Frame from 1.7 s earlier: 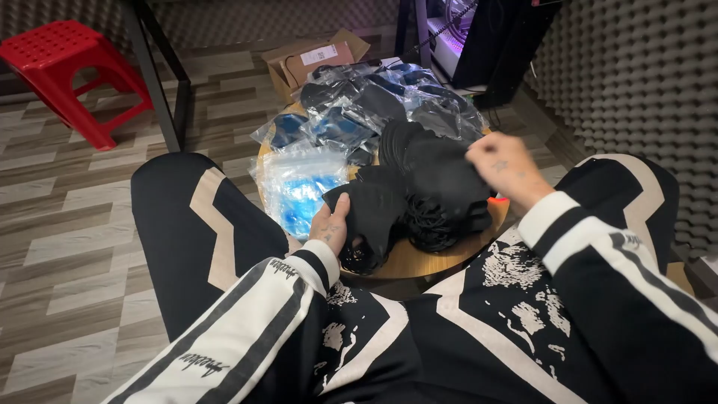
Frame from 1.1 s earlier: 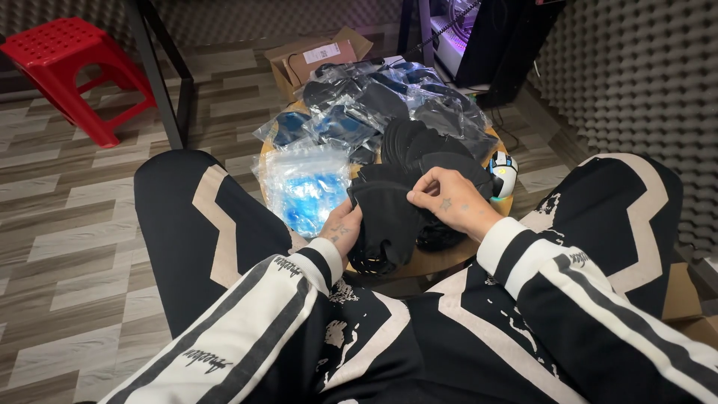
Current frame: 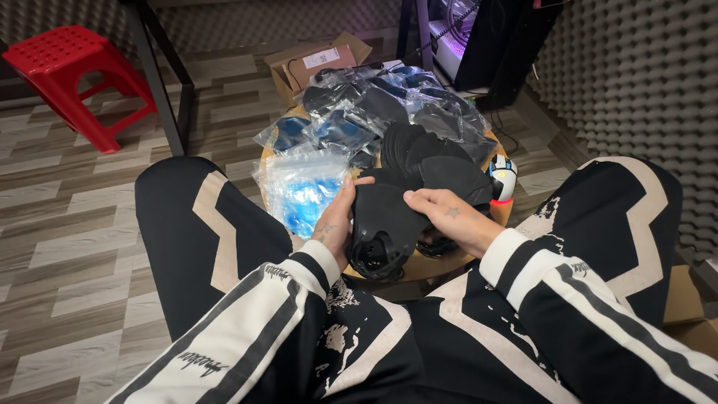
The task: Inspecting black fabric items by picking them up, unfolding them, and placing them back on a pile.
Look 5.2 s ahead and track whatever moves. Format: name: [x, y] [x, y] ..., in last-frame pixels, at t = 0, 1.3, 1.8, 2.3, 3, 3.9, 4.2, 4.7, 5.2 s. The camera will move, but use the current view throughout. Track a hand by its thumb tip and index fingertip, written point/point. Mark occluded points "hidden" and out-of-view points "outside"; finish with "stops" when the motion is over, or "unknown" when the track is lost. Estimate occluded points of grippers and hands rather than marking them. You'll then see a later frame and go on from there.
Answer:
stack of black fabric masks: [385, 222] [413, 197] [417, 197] [416, 201] [418, 201] [423, 148] [419, 157] [403, 184] [395, 206]
clear plastic bag: [303, 191] [303, 191] [316, 190] [312, 192] [318, 182] [371, 209] [380, 210] [398, 189] [396, 206]
left hand: [348, 174]/[371, 177] [333, 195]/[323, 192] [306, 197]/[284, 197] [300, 201]/[287, 198] [291, 163]/[295, 165] [368, 184]/[358, 175] [378, 190]/[369, 183] [392, 185]/[381, 178] [399, 195]/[392, 170]
right hand: [408, 193]/[403, 214] [425, 189]/[430, 187] [426, 192]/[430, 189] [427, 196]/[432, 193] [429, 196]/[433, 194] [432, 146]/[435, 131] [429, 158]/[426, 140] [409, 192]/[415, 173] [412, 200]/[400, 190]

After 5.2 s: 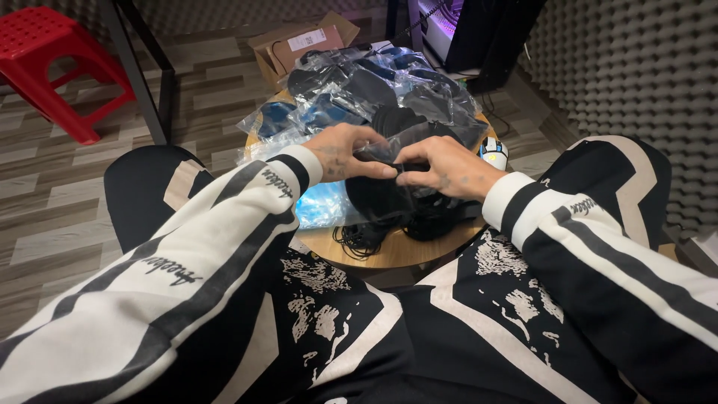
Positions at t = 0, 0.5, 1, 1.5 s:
stack of black fabric masks: [387, 189] [392, 159] [382, 155] [363, 127]
clear plastic bag: [387, 185] [383, 150] [391, 153] [361, 118]
left hand: [391, 176]/[384, 151] [366, 156]/[356, 143] [376, 157]/[365, 146] [348, 127]/[335, 131]
right hand: [404, 181]/[392, 171] [422, 162]/[417, 158] [408, 159]/[401, 151] [430, 160]/[427, 157]

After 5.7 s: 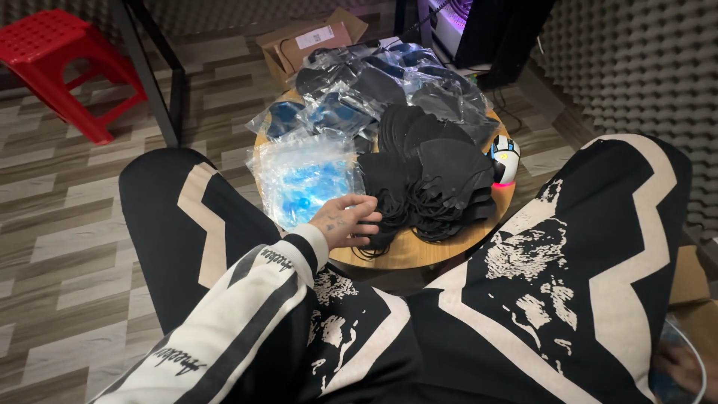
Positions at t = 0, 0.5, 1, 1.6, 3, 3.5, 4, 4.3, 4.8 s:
small stack of black fabric masks: [384, 185] [384, 185] [376, 189] [377, 192] [375, 206] [370, 208] [367, 207] [360, 203] [370, 214]
black fabric mask: [452, 168] [452, 168] [452, 168] [452, 168] [452, 168] [452, 168] [442, 174] [444, 165] [381, 209]
left hand: [373, 202]/[372, 202] [371, 199]/[366, 211] [359, 192]/[348, 230] [362, 195]/[357, 228] [370, 191]/[366, 199] [361, 196]/[356, 202] [360, 195]/[354, 200] [353, 187]/[348, 195] [366, 182]/[361, 197]

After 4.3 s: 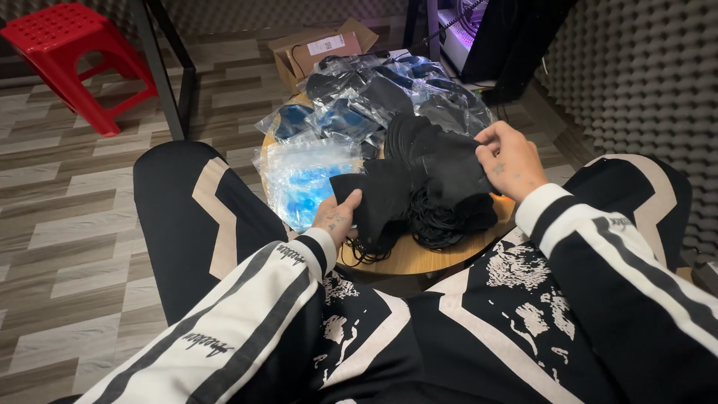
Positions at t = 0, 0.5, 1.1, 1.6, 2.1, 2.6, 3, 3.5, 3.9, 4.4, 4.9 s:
small stack of black fabric masks: [368, 204] [378, 215] [383, 211] [389, 203] [388, 206] [375, 210] [376, 211] [376, 211] [377, 212] [371, 205] [379, 215]
black fabric mask: [454, 171] [391, 210] [390, 209] hidden hidden hidden hidden hidden hidden hidden hidden
black fabric mask: hidden hidden hidden hidden hidden [447, 173] [447, 173] [447, 173] [454, 181] [461, 176] [391, 208]
left hand: [363, 188]/[356, 195] [376, 183]/[369, 198] [376, 173]/[371, 194] [350, 160]/[371, 157] [372, 169]/[383, 179] [363, 191]/[359, 204] [364, 190]/[359, 200] [366, 192]/[359, 201] [365, 192]/[360, 202] [362, 185]/[355, 197] [377, 188]/[370, 199]
right hand: [481, 153]/[478, 144] [408, 189]/[406, 182] [409, 183]/[409, 181] [413, 184]/[404, 190] [411, 184]/[403, 192] [440, 184]/[441, 180] [453, 189]/[453, 186] [458, 191]/[456, 182] [477, 177]/[477, 165] [488, 159]/[489, 154] [413, 189]/[412, 181]

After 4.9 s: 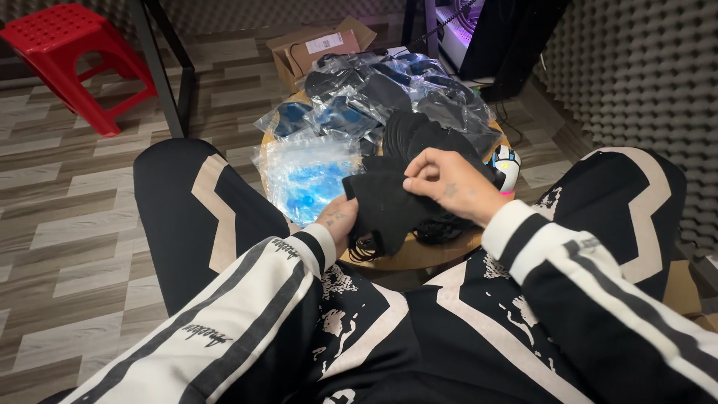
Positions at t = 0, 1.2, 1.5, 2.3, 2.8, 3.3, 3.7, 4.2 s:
left hand: [375, 187]/[368, 197] [352, 163]/[368, 157] [354, 162]/[372, 159] [366, 192]/[358, 204] [368, 192]/[358, 203] [367, 194]/[360, 204] [369, 192]/[359, 202] [357, 187]/[349, 198]
right hand: [410, 187]/[409, 180] [410, 181]/[399, 190] [409, 181]/[401, 192] [451, 185]/[450, 182] [460, 201]/[456, 194] [478, 174]/[479, 164] [486, 160]/[485, 157] [464, 153]/[463, 151]

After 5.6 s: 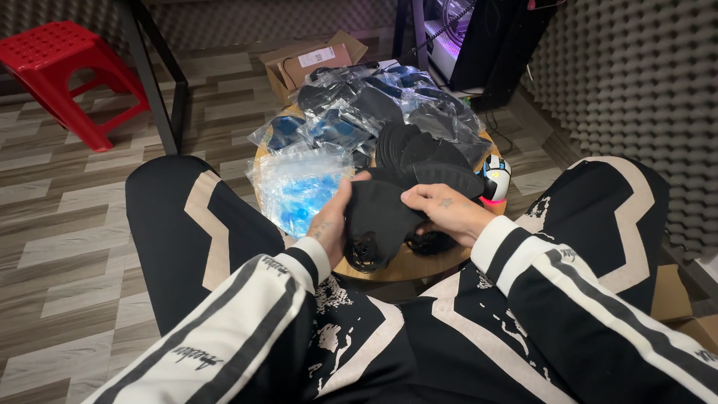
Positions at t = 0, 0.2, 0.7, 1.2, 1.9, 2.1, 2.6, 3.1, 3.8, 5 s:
black fabric mask: hidden hidden hidden [436, 182] [436, 182] [443, 186] [449, 176] [388, 210] [380, 217] hidden
left hand: [347, 174]/[360, 178] [343, 174]/[364, 168] [365, 185]/[368, 198] [359, 202]/[354, 211] [360, 204]/[355, 213] [362, 205]/[357, 213] [358, 202]/[356, 211] [353, 191]/[350, 199] [348, 167]/[360, 196] [364, 181]/[365, 195]
right hand: [404, 195]/[397, 207] [404, 194]/[394, 206] [399, 193]/[393, 202] [444, 192]/[446, 189] [458, 192]/[460, 183] [468, 180]/[469, 169] [476, 161]/[474, 154] [416, 191]/[409, 185] [410, 201]/[412, 197] [401, 196]/[395, 207]

